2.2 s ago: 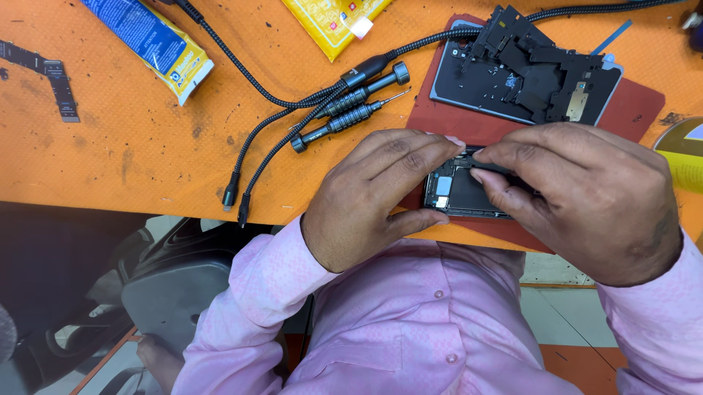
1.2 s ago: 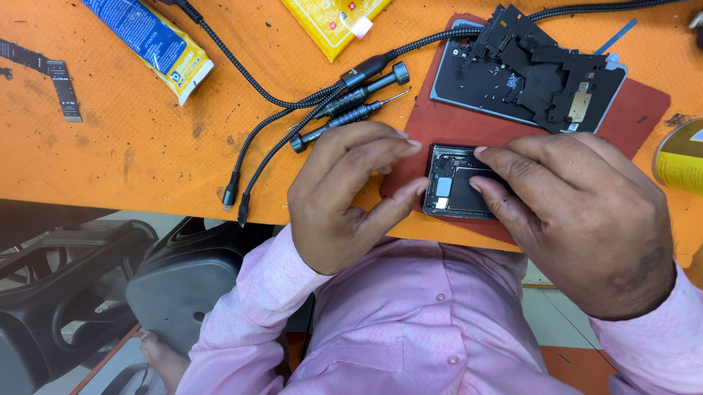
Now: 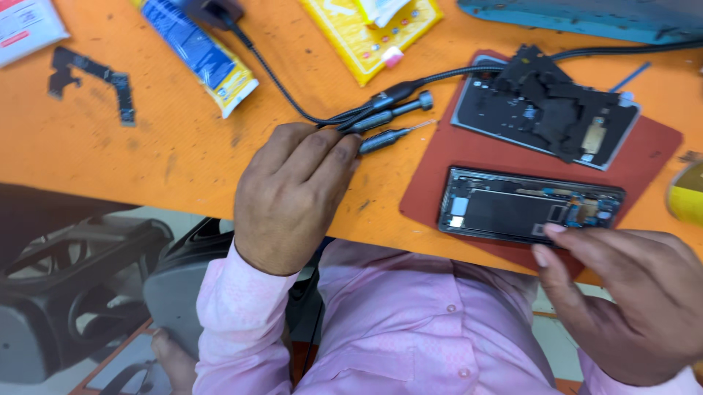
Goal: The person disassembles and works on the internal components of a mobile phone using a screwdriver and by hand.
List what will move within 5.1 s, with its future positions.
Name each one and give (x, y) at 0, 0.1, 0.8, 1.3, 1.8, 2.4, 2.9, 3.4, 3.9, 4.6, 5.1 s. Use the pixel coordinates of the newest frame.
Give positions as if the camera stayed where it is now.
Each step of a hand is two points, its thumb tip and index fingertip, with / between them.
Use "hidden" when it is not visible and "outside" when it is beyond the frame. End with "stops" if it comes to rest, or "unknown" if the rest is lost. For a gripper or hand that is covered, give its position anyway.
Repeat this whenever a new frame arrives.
gray precision screwdriver: (376, 142) (376, 143) (403, 168) (457, 180) (446, 118) (441, 112) (427, 114) (402, 143) (391, 146) (381, 157) (374, 165)
black speaker module with pale blue sticker: (459, 205) (459, 205) (459, 205) (459, 205) (459, 205) (459, 205) (459, 205) (465, 203) (481, 179) (592, 193) (577, 168)
left hand: (351, 164)/(354, 138) (353, 162)/(355, 140) (432, 178)/(403, 120) (463, 195)/(467, 136) (464, 148)/(444, 34) (462, 138)/(439, 39) (451, 137)/(411, 35) (425, 167)/(385, 82) (411, 165)/(381, 76) (402, 166)/(424, 120) (517, 263)/(551, 234)
right hand: (548, 248)/(564, 233) (537, 248)/(558, 234) (474, 242)/(511, 185) (473, 247)/(510, 183) (471, 247)/(509, 183) (470, 245)/(498, 183) (476, 241)/(501, 177) (498, 200)/(504, 175) (526, 190)/(533, 170) (646, 224)/(656, 217) (539, 248)/(563, 249)

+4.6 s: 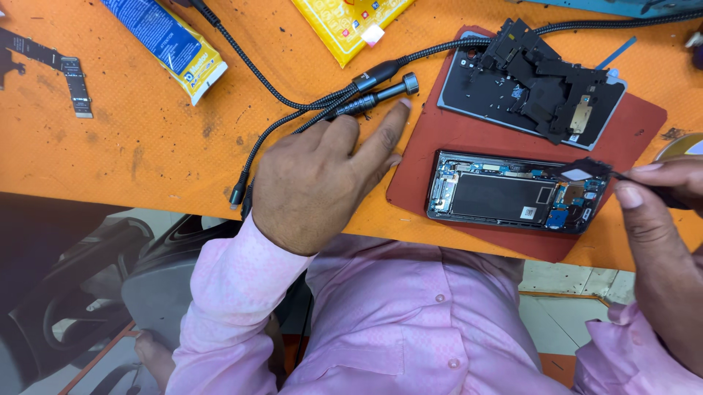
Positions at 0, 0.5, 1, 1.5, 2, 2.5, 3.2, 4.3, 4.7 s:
opened black phone: (516, 193) (516, 193) (516, 193) (516, 193) (565, 211) (671, 198) (596, 187) (580, 177) (588, 184)
black speaker module with pale blue sticker: (578, 172) (554, 143) (527, 110) (497, 74) stops
left hand: (384, 154)/(404, 104) (506, 248)/(540, 216) (531, 109)/(582, 55) (505, 236)/(565, 154) (491, 242)/(534, 160) (535, 275)/(542, 177) (490, 187)/(538, 185) (480, 189)/(529, 181) (488, 211)/(526, 189)
right hand: (631, 202)/(640, 193) (527, 231)/(551, 231) (632, 238)/(660, 239) (632, 256)/(653, 256) (627, 268)/(647, 272) (603, 276)/(637, 270) (570, 226)/(614, 202) (604, 205)/(659, 199) (573, 200)/(603, 203)

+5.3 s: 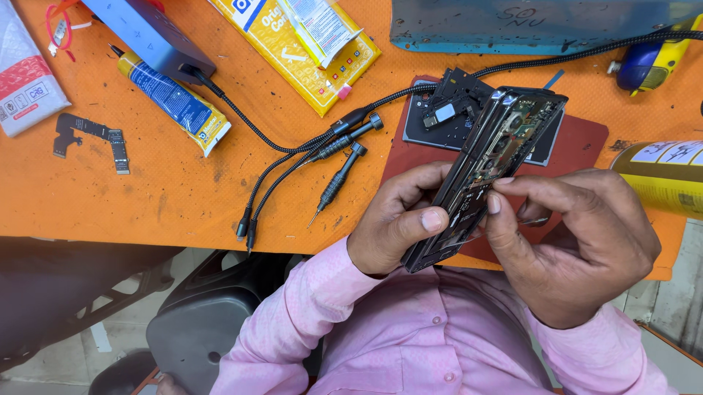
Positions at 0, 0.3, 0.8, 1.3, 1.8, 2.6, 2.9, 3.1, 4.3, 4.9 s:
opened black phone: (483, 178) (484, 180) (483, 184) (482, 183) (484, 178) (506, 181) (481, 208) (474, 213) (449, 195) (455, 189)
left hand: (439, 216)/(475, 187) (442, 224)/(475, 190) (444, 230)/(472, 198) (442, 224)/(472, 193) (462, 235)/(470, 172) (432, 222)/(436, 137) (414, 215)/(510, 193) (415, 231)/(522, 194) (409, 192)/(480, 181) (431, 210)/(481, 184)
right hand: (494, 194)/(515, 183) (502, 202)/(518, 184) (500, 201)/(515, 186) (489, 190)/(513, 182) (516, 240)/(567, 191) (530, 214)/(508, 193) (521, 227)/(480, 204) (518, 222)/(478, 209) (467, 179)/(484, 164) (473, 185)/(491, 170)

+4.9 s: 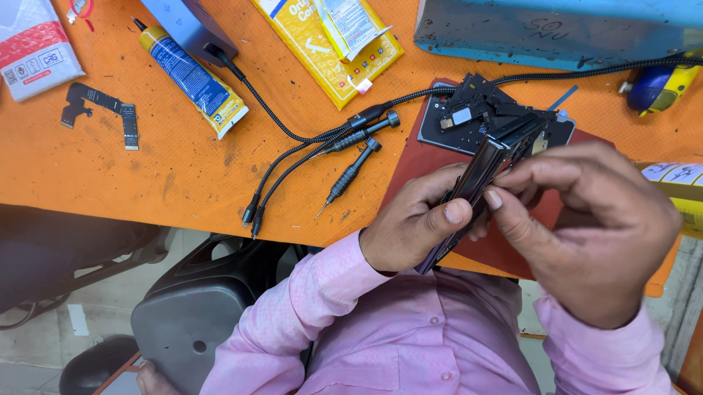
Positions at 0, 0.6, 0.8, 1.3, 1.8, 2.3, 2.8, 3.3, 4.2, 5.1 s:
opened black phone: (475, 192) (463, 190) (461, 188) (463, 196) (475, 211) (500, 242) (484, 254) (474, 216) (443, 190) (449, 192)
left hand: (454, 210)/(497, 189) (419, 157)/(501, 175) (412, 147)/(501, 174) (425, 185)/(485, 182) (442, 190)/(506, 205) (505, 245)/(525, 188) (429, 196)/(505, 175) (469, 283)/(472, 152) (452, 251)/(435, 146) (462, 247)/(408, 126)
right hand: (496, 189)/(515, 175) (569, 179)/(606, 150) (553, 182)/(583, 156) (527, 223)/(517, 165) (545, 211)/(621, 122) (549, 241)/(525, 206) (528, 231)/(532, 184) (502, 262)/(529, 177) (517, 281)/(542, 241) (509, 204)/(512, 191)

